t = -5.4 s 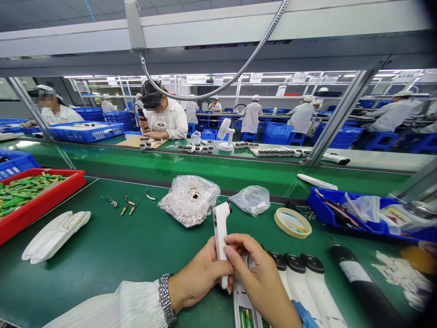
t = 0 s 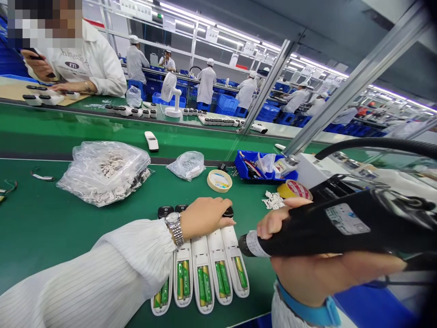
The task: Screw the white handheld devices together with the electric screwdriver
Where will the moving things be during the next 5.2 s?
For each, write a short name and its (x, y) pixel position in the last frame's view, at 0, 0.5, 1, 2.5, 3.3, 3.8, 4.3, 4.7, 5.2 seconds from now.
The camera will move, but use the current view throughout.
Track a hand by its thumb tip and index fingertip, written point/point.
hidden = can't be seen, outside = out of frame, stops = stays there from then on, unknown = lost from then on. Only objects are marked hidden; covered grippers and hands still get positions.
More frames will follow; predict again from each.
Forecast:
black electric screwdriver: (331, 228) (360, 241) (380, 256) (403, 272) (309, 233) (320, 241) (333, 250) (275, 232) hidden
left hand: (235, 222)/(229, 210) (234, 221)/(232, 205) (231, 236)/(228, 238) (223, 250)/(221, 252) (214, 244)/(212, 249) (231, 248)/(219, 253) (196, 227)/(195, 239) (194, 222)/(193, 241) (201, 228)/(201, 249)
right hand: (397, 251)/(290, 200) outside/(308, 208) unknown

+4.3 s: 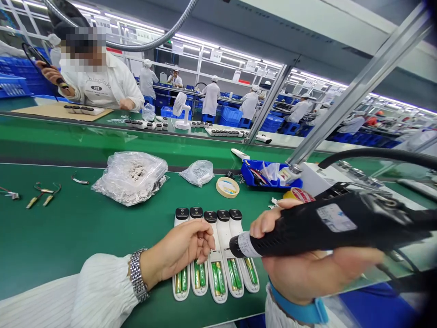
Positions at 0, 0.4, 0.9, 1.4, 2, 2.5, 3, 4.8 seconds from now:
black electric screwdriver: (318, 228) (277, 216) (340, 241) (318, 237) (277, 221) (287, 225) (299, 230) (274, 220)
left hand: (211, 224)/(211, 234) (209, 221)/(209, 237) (216, 225)/(216, 244) (213, 232)/(211, 245) (213, 226)/(220, 231) (215, 225)/(218, 240) (205, 220)/(201, 236) (192, 219)/(191, 231)
right hand: (390, 250)/(287, 202) (320, 231)/(252, 208) unknown

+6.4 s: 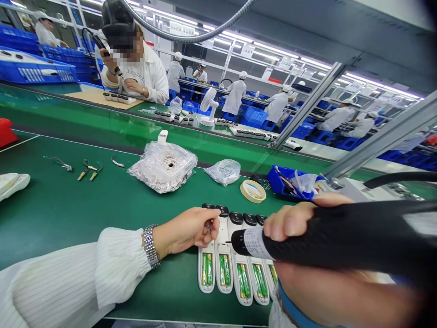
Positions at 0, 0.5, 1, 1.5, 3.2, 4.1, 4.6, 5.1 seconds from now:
black electric screwdriver: hidden (283, 209) (298, 222) (314, 236) (277, 215) hidden hidden outside
left hand: (225, 207)/(218, 227) (220, 208)/(219, 225) (224, 208)/(220, 228) (219, 208)/(208, 228) (215, 206)/(205, 226) (219, 213)/(209, 232) (255, 237)/(237, 261) (286, 265)/(280, 274)

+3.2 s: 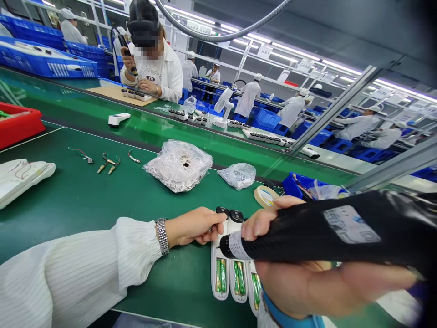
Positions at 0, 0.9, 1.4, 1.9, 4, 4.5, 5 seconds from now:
black electric screwdriver: (328, 233) hidden hidden outside outside outside hidden
left hand: (233, 211)/(221, 231) (237, 219)/(225, 237) (278, 249)/(256, 271) (306, 281)/(298, 290) (275, 281)/(274, 284) (286, 286)/(279, 285) (316, 289)/(273, 291)

